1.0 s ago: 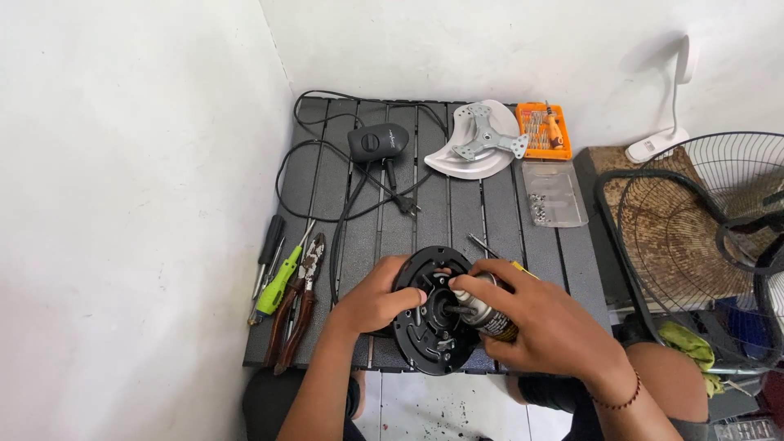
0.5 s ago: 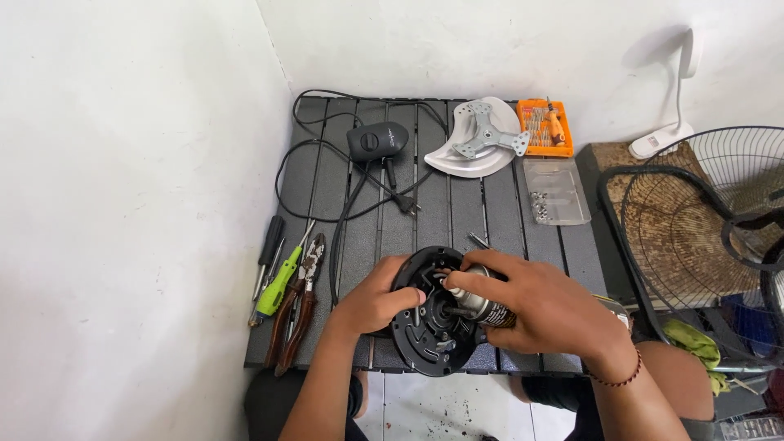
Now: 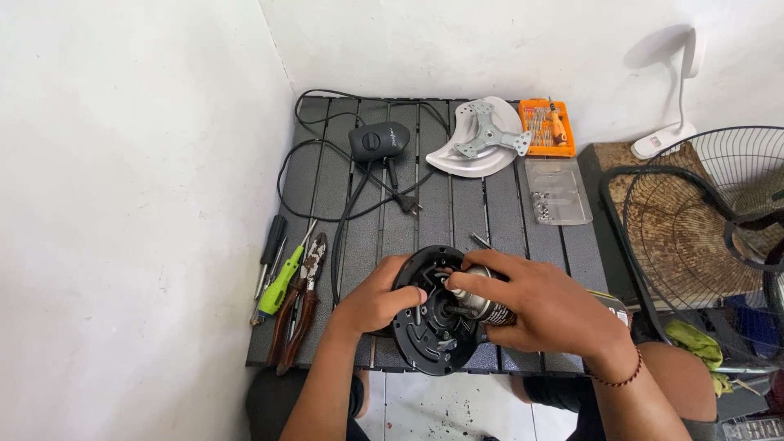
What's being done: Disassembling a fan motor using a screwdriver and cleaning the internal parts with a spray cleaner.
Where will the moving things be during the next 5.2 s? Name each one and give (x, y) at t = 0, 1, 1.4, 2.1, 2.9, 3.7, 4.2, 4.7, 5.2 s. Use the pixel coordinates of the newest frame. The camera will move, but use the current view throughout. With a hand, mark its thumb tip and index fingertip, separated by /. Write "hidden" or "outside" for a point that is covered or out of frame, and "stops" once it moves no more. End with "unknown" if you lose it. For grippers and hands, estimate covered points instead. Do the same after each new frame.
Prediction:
spray cleaner can: (488, 303) (485, 301) (546, 293) (533, 414) (482, 372) (477, 370) stops
left hand: (425, 293)/(416, 293) (424, 293)/(412, 292) (425, 292)/(435, 294) (426, 292)/(420, 295) (423, 281)/(409, 288) (423, 279)/(443, 278) (420, 278)/(437, 272) (421, 278)/(444, 267) (415, 277)/(426, 256)
right hand: (490, 322)/(450, 283) (489, 324)/(450, 286) (520, 320)/(531, 253) (545, 419)/(512, 401) (469, 391)/(456, 324) (469, 395)/(447, 328) stops

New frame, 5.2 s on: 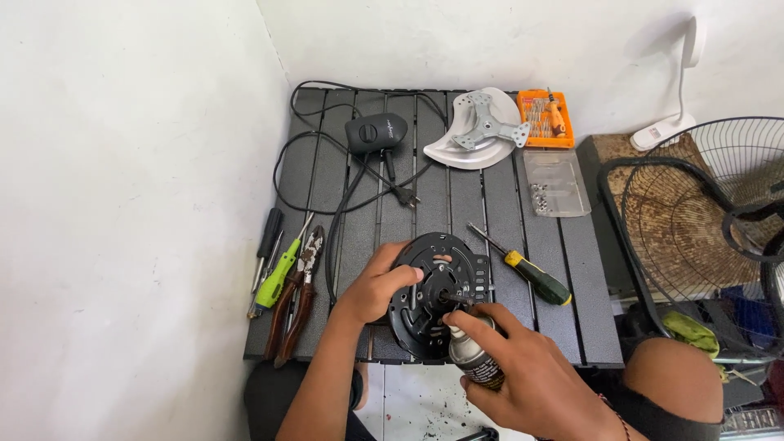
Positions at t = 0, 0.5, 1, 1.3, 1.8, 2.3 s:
spray cleaner can: (477, 358) (522, 374) (465, 421) (447, 420) hidden hidden
left hand: (413, 271)/(423, 250) (414, 269)/(433, 252) (413, 271)/(429, 255) (416, 271)/(434, 272) (422, 275)/(447, 273) (418, 275)/(447, 270)
right hand: (469, 382)/(444, 320) (516, 411)/(504, 308) outside/(433, 391) outside/(412, 420) (425, 376)/(431, 371) (438, 381)/(438, 375)

